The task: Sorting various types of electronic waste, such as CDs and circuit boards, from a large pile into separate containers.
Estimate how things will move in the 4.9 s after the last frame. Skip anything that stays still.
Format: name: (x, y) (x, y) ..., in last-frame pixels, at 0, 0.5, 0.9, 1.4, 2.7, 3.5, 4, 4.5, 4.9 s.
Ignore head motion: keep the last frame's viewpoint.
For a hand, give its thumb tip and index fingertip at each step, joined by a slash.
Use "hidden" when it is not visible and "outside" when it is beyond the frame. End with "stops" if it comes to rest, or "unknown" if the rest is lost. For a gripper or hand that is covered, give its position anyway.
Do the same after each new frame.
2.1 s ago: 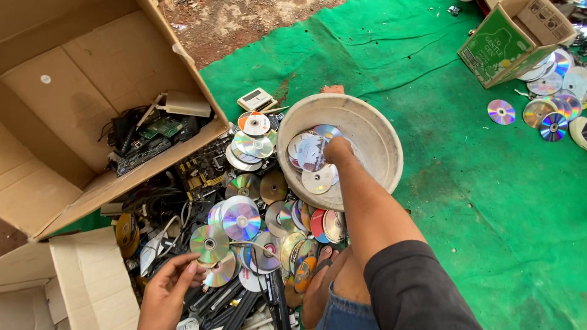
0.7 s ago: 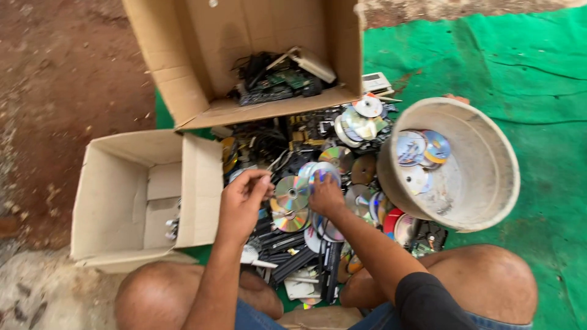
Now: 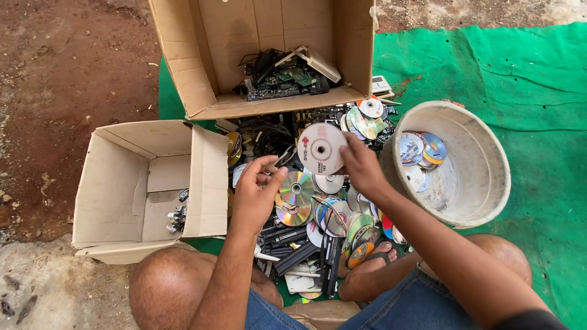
white DVD-R disc with red logo: (322, 148) (311, 161) (308, 166) (309, 166) (382, 111) (403, 155) (407, 147) (412, 147) (412, 147)
left hand: (284, 170)/(276, 160) (287, 172)/(287, 151) (280, 169)/(283, 143) (282, 168)/(286, 139) (295, 179)/(291, 154) (291, 184)/(285, 165) (305, 195)/(304, 184) (291, 178)/(296, 175) (272, 171)/(279, 166)
right hand: (343, 147)/(334, 134) (332, 172)/(330, 167) (323, 180)/(322, 181) (320, 182)/(319, 181) (395, 129)/(394, 131) (405, 168)/(408, 170) (410, 164)/(421, 165) (312, 168)/(311, 163) (289, 209)/(288, 191)

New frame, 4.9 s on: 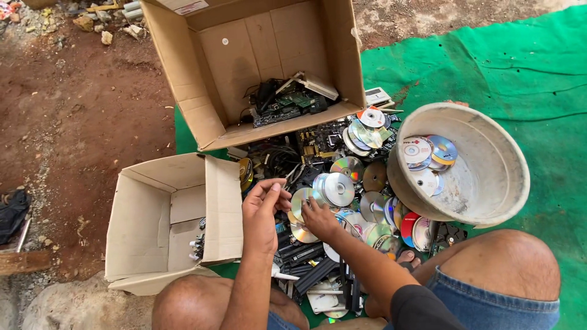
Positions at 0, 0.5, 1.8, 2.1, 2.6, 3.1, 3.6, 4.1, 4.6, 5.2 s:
white GT-PRO disc: (306, 203) (317, 163) (331, 175) (335, 174) (335, 173) (334, 174) (361, 145) (422, 149) (418, 154) (414, 149)
left hand: (277, 185)/(284, 180) (291, 186)/(277, 175) (310, 193)/(310, 186) (319, 196)/(318, 191) (321, 196)/(318, 192) (319, 197)/(316, 192) (323, 203)/(322, 196) (311, 205)/(313, 202) (310, 210)/(309, 208) (319, 198)/(319, 195)
right hand: (305, 224)/(301, 207) (339, 161)/(334, 158) (344, 183)/(350, 152) (341, 189)/(353, 140) (342, 189)/(353, 140) (341, 189)/(351, 142) (373, 151)/(384, 134) (429, 158)/(442, 157) (422, 170)/(429, 165) (385, 132)/(383, 125)

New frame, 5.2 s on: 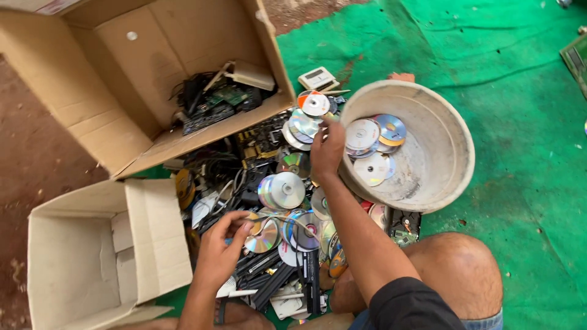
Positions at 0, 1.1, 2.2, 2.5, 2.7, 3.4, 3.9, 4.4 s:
small yellow mini disc: (252, 225) (252, 225) (252, 225) (247, 235) (249, 232) (259, 208) (247, 218) (308, 139)
left hand: (249, 224)/(252, 216) (197, 222)/(205, 217) (151, 226)/(158, 221) (158, 224)/(165, 220) (158, 224)/(165, 220) (246, 232)/(243, 217) (226, 235)/(228, 239) (230, 232)/(231, 220)
right hand: (324, 128)/(320, 120) (245, 211)/(243, 204) (251, 185)/(249, 183) (252, 251)/(239, 228) (254, 238)/(248, 231) (258, 210)/(257, 188) (259, 212)/(251, 218) (330, 133)/(314, 130)

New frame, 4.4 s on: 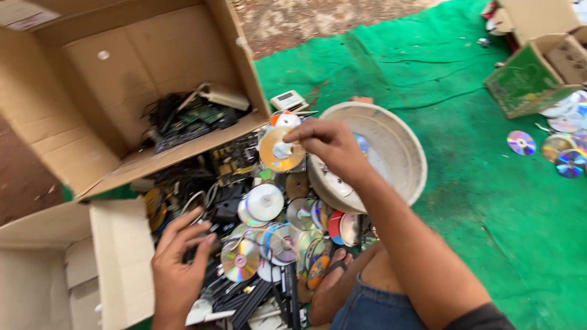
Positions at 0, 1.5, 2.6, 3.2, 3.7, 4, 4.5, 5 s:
small yellow mini disc: (282, 149) hidden (322, 148) stops
teal disc with colorful artwork: (265, 202) (265, 202) (218, 204) (195, 235) (182, 239) (162, 250) (153, 244) (351, 111)
left hand: (211, 238)/(211, 226) (203, 222)/(208, 221) (170, 239)/(164, 227) (192, 235)/(187, 215) (188, 231)/(184, 211) (183, 229)/(179, 212) (182, 229)/(180, 219) (184, 225)/(187, 217)
right hand: (302, 142)/(287, 140) (303, 110)/(298, 111) (250, 180)/(245, 179) (247, 194)/(241, 196) (252, 195)/(245, 197) (248, 201)/(239, 201) (253, 191)/(244, 184) (370, 110)/(366, 101)

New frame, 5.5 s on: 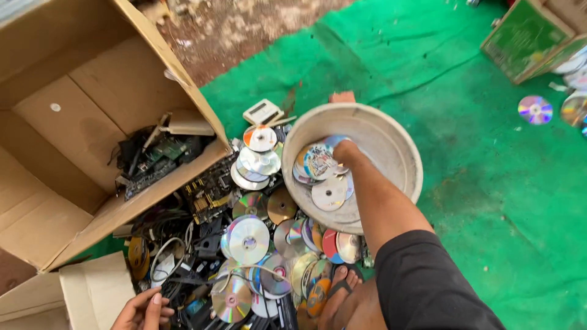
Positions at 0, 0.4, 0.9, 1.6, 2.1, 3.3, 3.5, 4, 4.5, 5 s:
teal disc with colorful artwork: (323, 160) (310, 163) stops
long black Dell laptop battery: outside outside outside outside outside (184, 279) (170, 291) (141, 302) (143, 298) (111, 302)
left hand: (160, 293)/(161, 288) (176, 281)/(179, 276) (114, 312)/(121, 300) outside outside outside/(152, 310) outside/(136, 311) outside/(80, 315) outside/(73, 309) (119, 320)/(62, 305)
right hand: (339, 155)/(337, 159) (332, 147)/(341, 145) (264, 132)/(271, 130) (222, 290)/(222, 291) outside/(220, 327) (210, 223)/(219, 223) (201, 235)/(208, 244) (201, 239)/(209, 253) (205, 234)/(212, 248) (204, 254)/(197, 267)

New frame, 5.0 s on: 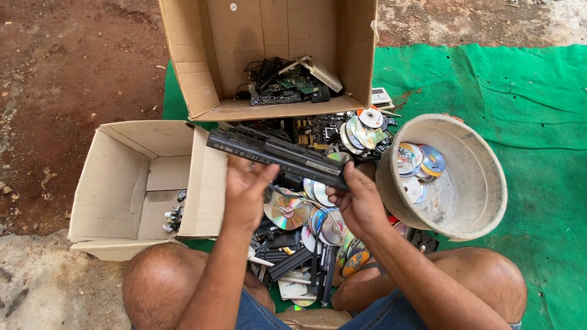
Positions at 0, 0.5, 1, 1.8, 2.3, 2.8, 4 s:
long black Dell laptop battery: (278, 158) (283, 167) (321, 180) (344, 151) (339, 154) (341, 153) (307, 177)
left hand: (276, 173)/(241, 141) (288, 175)/(277, 144) (311, 187)/(316, 162) (274, 170)/(274, 151) (270, 166)/(269, 149) (272, 166)/(270, 149) (304, 186)/(299, 167)
right hand: (348, 164)/(334, 171) (318, 188)/(312, 170) (327, 181)/(325, 179) (369, 156)/(368, 153) (364, 159)/(363, 155) (367, 160)/(366, 151) (312, 206)/(326, 155)

